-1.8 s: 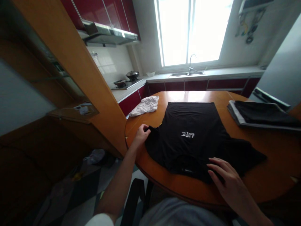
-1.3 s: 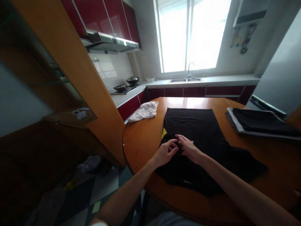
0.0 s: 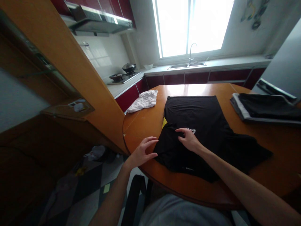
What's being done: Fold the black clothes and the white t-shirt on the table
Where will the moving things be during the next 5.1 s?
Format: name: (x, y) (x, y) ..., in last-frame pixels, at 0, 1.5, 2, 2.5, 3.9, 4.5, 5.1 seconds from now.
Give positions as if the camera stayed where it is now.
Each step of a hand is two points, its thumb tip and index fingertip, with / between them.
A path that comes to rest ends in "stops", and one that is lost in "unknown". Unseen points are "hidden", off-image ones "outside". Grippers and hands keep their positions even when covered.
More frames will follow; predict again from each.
black printed t-shirt: (198, 132) (196, 130) (196, 132) (196, 132) (193, 133) (189, 131) (188, 132)
left hand: (158, 154)/(159, 141) (174, 123)/(174, 122) (173, 119)/(175, 117) (166, 114)/(168, 110) (186, 134)/(188, 124) (186, 136)/(191, 128) (186, 135)/(191, 128)
right hand: (179, 136)/(175, 131) (181, 140)/(177, 136) (181, 138)/(179, 140) (168, 149)/(169, 135) (208, 112)/(200, 118) (266, 129)/(262, 126) (260, 150)/(264, 151)

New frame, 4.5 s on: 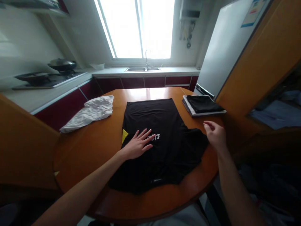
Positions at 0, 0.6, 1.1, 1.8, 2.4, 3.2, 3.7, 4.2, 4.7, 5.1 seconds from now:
left hand: (152, 145)/(156, 135) (151, 144)/(156, 135) (152, 145)/(155, 135) (158, 145)/(163, 141) (161, 146)/(163, 148) (159, 141)/(162, 141) (142, 143)/(147, 142) (115, 167)/(122, 156) (110, 188)/(117, 183) (116, 180)/(123, 175)
right hand: (205, 124)/(203, 122) (205, 139)/(207, 139) (169, 148)/(164, 138) (175, 124)/(178, 126) (172, 126)/(173, 125) (198, 165)/(193, 162) (202, 169)/(200, 164) (202, 168)/(200, 165) (207, 162)/(205, 164) (202, 163)/(199, 164)

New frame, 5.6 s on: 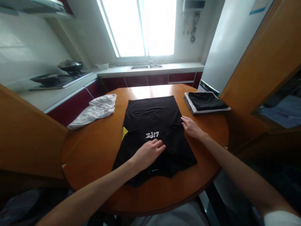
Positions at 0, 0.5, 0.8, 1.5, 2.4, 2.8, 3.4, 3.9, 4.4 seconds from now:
left hand: (161, 152)/(165, 151) (167, 177)/(172, 165) (168, 188)/(174, 170) (161, 150)/(164, 150) (164, 151)/(162, 150) (164, 148)/(168, 143) (134, 125)/(139, 120) (141, 130)/(144, 123) (141, 132)/(146, 125)
right hand: (182, 123)/(179, 118) (179, 123)/(178, 119) (179, 123)/(178, 118) (188, 119)/(183, 116) (186, 120)/(181, 117) (181, 122)/(181, 117) (177, 124)/(174, 116) (173, 130)/(173, 121) (182, 122)/(181, 113)

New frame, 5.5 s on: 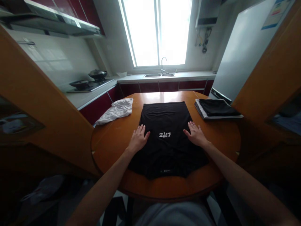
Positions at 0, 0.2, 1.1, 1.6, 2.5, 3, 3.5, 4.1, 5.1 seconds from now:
black printed t-shirt: (166, 136) (166, 137) (167, 137) (167, 137) (167, 137) (167, 136) (166, 123) (165, 120) (165, 118)
left hand: (150, 133)/(146, 127) (150, 136)/(145, 129) (135, 174)/(142, 167) (127, 170)/(142, 166) (133, 169)/(140, 167) (128, 164)/(136, 163) (144, 120)/(144, 120) (144, 116)/(144, 116) (140, 128)/(138, 132)
right hand: (184, 130)/(188, 123) (184, 132)/(188, 125) (196, 170)/(188, 157) (206, 165)/(192, 162) (205, 165)/(197, 164) (208, 161)/(200, 162) (187, 118)/(186, 118) (184, 114)/(184, 114) (189, 123)/(191, 127)

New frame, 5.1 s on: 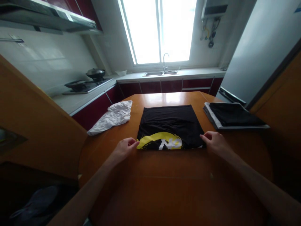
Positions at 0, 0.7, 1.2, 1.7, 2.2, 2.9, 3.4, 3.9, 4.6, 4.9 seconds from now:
left hand: (139, 142)/(137, 146) (139, 152)/(136, 153) (163, 133)/(163, 126) (161, 130)/(161, 124) (144, 125)/(144, 125) (162, 134)/(160, 126) (155, 148)/(158, 135) (136, 151)/(146, 145) (140, 148)/(147, 144) (138, 150)/(141, 151)
right hand: (200, 135)/(203, 140) (206, 147)/(206, 151) (166, 134)/(166, 125) (189, 124)/(191, 120) (195, 121)/(195, 122) (174, 135)/(175, 126) (187, 140)/(183, 130) (203, 146)/(194, 144) (204, 145)/(196, 142) (207, 150)/(198, 148)

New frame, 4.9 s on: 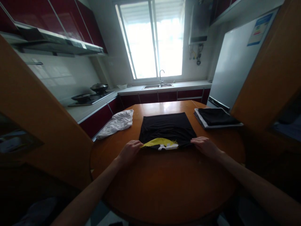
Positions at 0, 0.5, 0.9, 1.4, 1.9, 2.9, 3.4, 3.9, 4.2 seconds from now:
black printed t-shirt: (167, 131) (167, 161) (165, 153) (165, 152) (165, 151) stops
left hand: (141, 146)/(144, 148) (129, 171)/(127, 172) (139, 146)/(138, 147) (138, 142)/(137, 143) (141, 139)/(140, 134) (169, 150)/(169, 142) (166, 149)/(165, 141) (141, 155)/(140, 145) (165, 139)/(162, 133)
right hand: (196, 144)/(190, 143) (207, 155)/(206, 157) (182, 132)/(182, 132) (181, 130)/(181, 130) (179, 131)/(178, 129) (174, 143)/(172, 136) (172, 148)/(173, 139) (180, 148)/(181, 138) (180, 148)/(181, 138)

